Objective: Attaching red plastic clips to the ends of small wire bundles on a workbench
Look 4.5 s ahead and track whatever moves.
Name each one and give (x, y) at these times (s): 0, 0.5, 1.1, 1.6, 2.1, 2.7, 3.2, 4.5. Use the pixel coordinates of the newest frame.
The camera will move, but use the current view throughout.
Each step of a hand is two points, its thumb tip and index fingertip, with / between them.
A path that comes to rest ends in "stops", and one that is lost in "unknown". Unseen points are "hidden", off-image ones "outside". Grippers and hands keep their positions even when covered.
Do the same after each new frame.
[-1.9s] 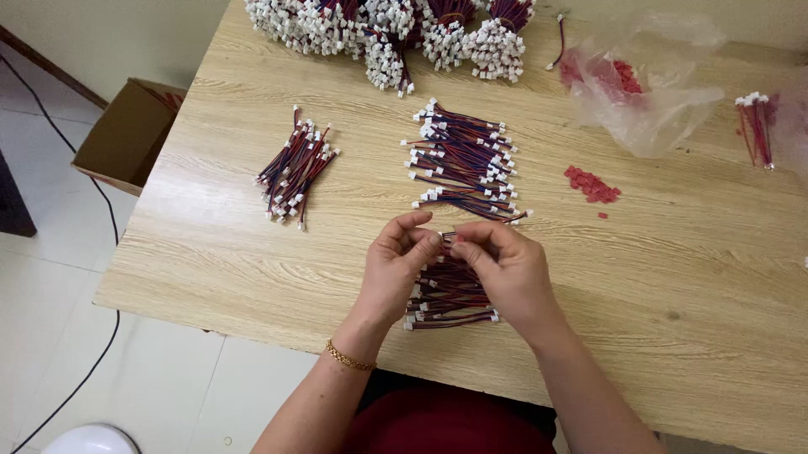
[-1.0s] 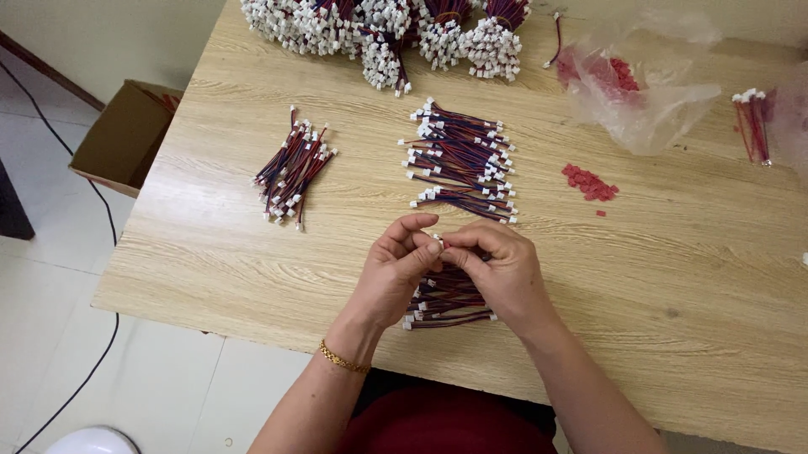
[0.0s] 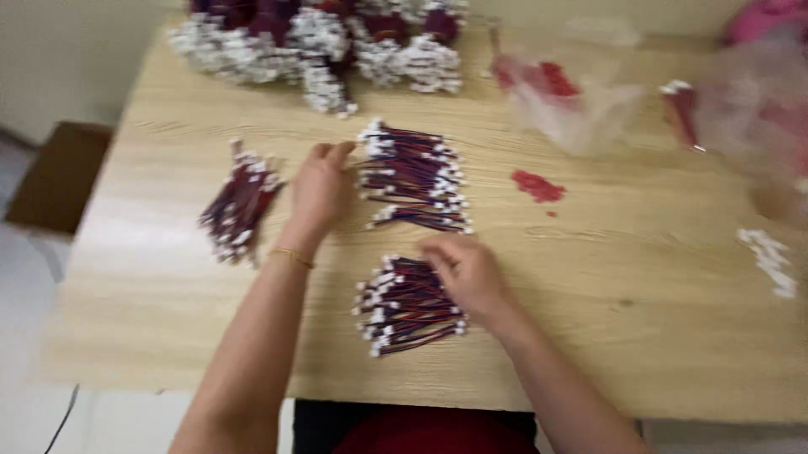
red and blue wire with white connectors: hidden (368, 142) (397, 236) (401, 262) (400, 273) (397, 284) (420, 260) (420, 260)
red and blue wire with white connectors: hidden hidden hidden hidden hidden hidden (416, 219) (395, 242)
small red plastic clip: (552, 213) hidden hidden hidden (389, 274) hidden hidden hidden
left hand: (350, 172)/(352, 147) (337, 181)/(338, 166) (379, 254)/(377, 241) (385, 261)/(383, 247) (386, 269)/(379, 244) (390, 290)/(386, 256) (394, 209)/(390, 203) (357, 259)/(354, 248)
right hand: (426, 254)/(416, 248) (547, 215)/(552, 210) (409, 277)/(404, 258) (388, 268)/(388, 261) (389, 275)/(386, 267) (390, 290)/(388, 281) (454, 250)/(433, 231) (514, 251)/(518, 244)

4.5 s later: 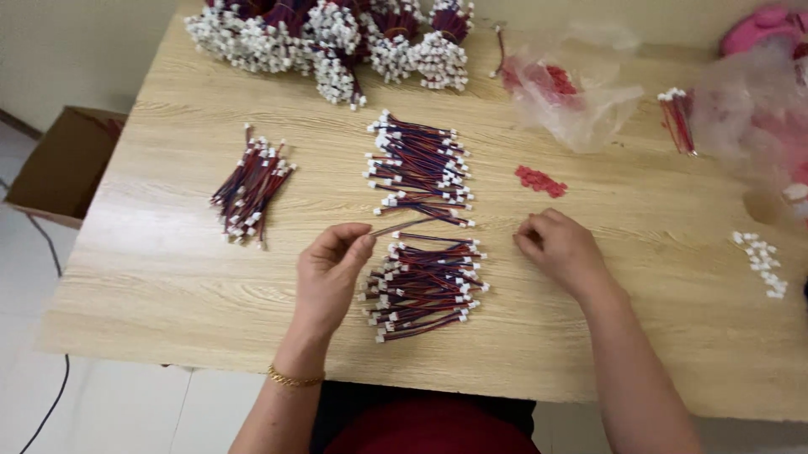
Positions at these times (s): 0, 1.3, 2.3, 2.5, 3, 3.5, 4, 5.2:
red and blue wire with white connectors: (407, 224) (413, 250) (427, 255) hidden hidden hidden hidden hidden
red and blue wire with white connectors: hidden hidden hidden (422, 207) (411, 199) (419, 219) (414, 233) (417, 257)
small red plastic clip: hidden (525, 225) (525, 225) (516, 225) (492, 225) (466, 224) (397, 235) hidden
left hand: (369, 238)/(366, 228) (398, 249)/(391, 225) (387, 217)/(387, 198) (393, 209)/(394, 195) (389, 209)/(384, 196) (389, 232)/(384, 223) (394, 236)/(392, 222) (407, 261)/(399, 223)
right hand: (518, 241)/(522, 235) (403, 253)/(400, 243) (412, 258)/(402, 253) (499, 223)/(492, 215) (527, 226)/(528, 221) (471, 229)/(470, 217) (407, 237)/(399, 229) (413, 262)/(407, 254)

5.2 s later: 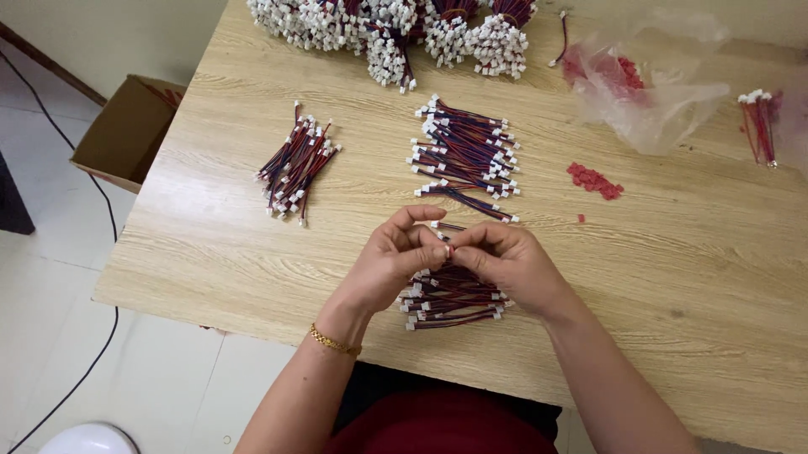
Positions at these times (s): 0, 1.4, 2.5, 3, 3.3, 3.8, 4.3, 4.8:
red and blue wire with white connectors: hidden (457, 197) (456, 231) (459, 233) (460, 243) (474, 241) hidden hidden
red and blue wire with white connectors: hidden hidden hidden hidden hidden hidden (454, 190) (466, 212)
small red plastic clip: (581, 218) (577, 208) hidden (449, 234) (452, 243) hidden hidden hidden
left hand: (447, 254)/(441, 214) (420, 197)/(420, 190) (435, 230)/(432, 208) (440, 230)/(437, 207) (445, 246)/(444, 218) (418, 196)/(416, 181) (420, 198)/(419, 186) (429, 220)/(424, 210)
right hand: (453, 255)/(447, 246) (581, 209)/(580, 210) (448, 238)/(441, 228) (448, 241)/(445, 230) (453, 249)/(451, 240) (450, 240)/(442, 235) (588, 202)/(578, 181) (568, 206)/(575, 199)

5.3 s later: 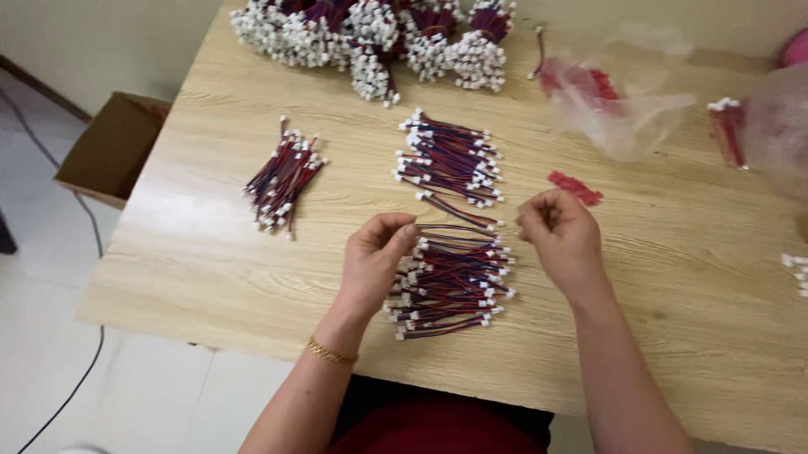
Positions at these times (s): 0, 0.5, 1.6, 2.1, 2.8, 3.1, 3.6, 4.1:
red and blue wire with white connectors: (452, 227) (440, 238) (440, 242) (443, 243) hidden hidden hidden hidden
red and blue wire with white connectors: hidden hidden hidden hidden (447, 195) (437, 203) (443, 227) (445, 233)
small red plastic clip: (521, 212) (426, 237) (429, 242) hidden hidden hidden hidden hidden
left hand: (413, 229)/(412, 219) (418, 231)/(418, 223) (420, 241)/(415, 221) (428, 245)/(430, 228) (422, 204)/(420, 197) (405, 206)/(403, 197) (413, 227)/(414, 215) (418, 232)/(420, 223)
right hand: (525, 213)/(528, 208) (426, 247)/(425, 231) (432, 244)/(423, 235) (427, 248)/(426, 241) (551, 195)/(557, 189) (555, 186)/(560, 188) (439, 237)/(434, 225) (432, 233)/(434, 230)

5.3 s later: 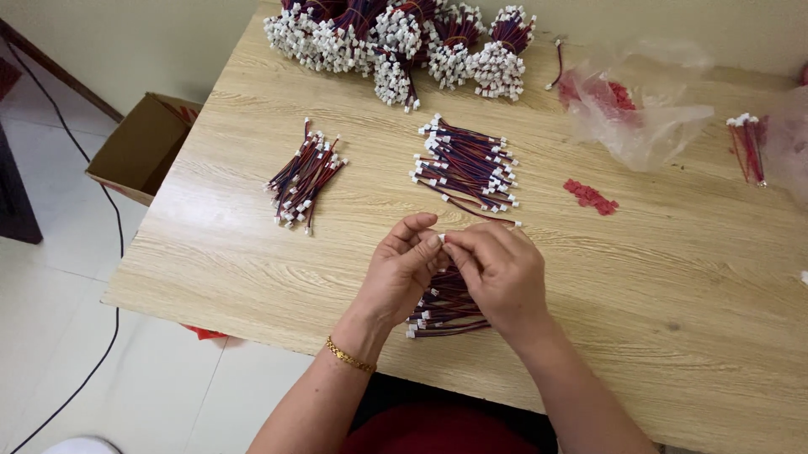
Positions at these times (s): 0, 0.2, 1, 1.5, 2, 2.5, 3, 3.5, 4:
red and blue wire with white connectors: (481, 214) (481, 214) (481, 214) (485, 213) (466, 221) (458, 211) (442, 221) (445, 228) (456, 226)
small red plastic clip: hidden hidden hidden hidden hidden hidden (580, 206) (532, 216) (465, 230)
left hand: (435, 239)/(434, 221) (437, 241)/(434, 223) (444, 261)/(444, 240) (453, 202)/(455, 198) (439, 204)/(440, 200) (428, 206)/(430, 201) (405, 214)/(412, 211) (418, 224)/(418, 212) (424, 227)/(430, 218)
right hand: (450, 240)/(446, 236) (450, 242)/(446, 237) (446, 264)/(447, 256) (545, 216)/(539, 204) (589, 218)/(585, 213) (573, 216)/(583, 213) (586, 213)/(590, 208) (581, 201)/(586, 205) (467, 234)/(466, 225)

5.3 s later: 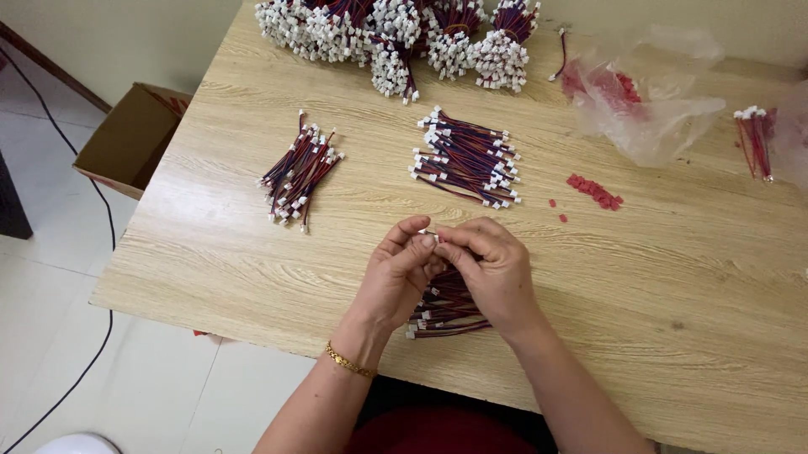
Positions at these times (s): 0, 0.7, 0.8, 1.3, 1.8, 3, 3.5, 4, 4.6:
red and blue wire with white connectors: (453, 193) (453, 193) (453, 193) (453, 193) (453, 193) (453, 197) (450, 212) (446, 242) (450, 246)
small red plastic clip: (563, 218) (563, 218) (563, 218) (563, 218) (563, 218) (559, 214) (458, 233) (448, 238) (438, 244)
left hand: (430, 240)/(427, 224) (428, 239)/(424, 220) (428, 239)/(424, 221) (428, 242)/(424, 224) (436, 249)/(429, 219) (420, 189)/(418, 183) (412, 220)/(419, 215) (428, 236)/(428, 222) (431, 234)/(430, 219)
right hand: (436, 244)/(434, 231) (442, 239)/(440, 229) (443, 237)/(439, 229) (441, 243)/(435, 233) (450, 254)/(441, 244) (554, 222)/(563, 213) (457, 241)/(454, 231) (434, 249)/(429, 240) (441, 250)/(437, 239)

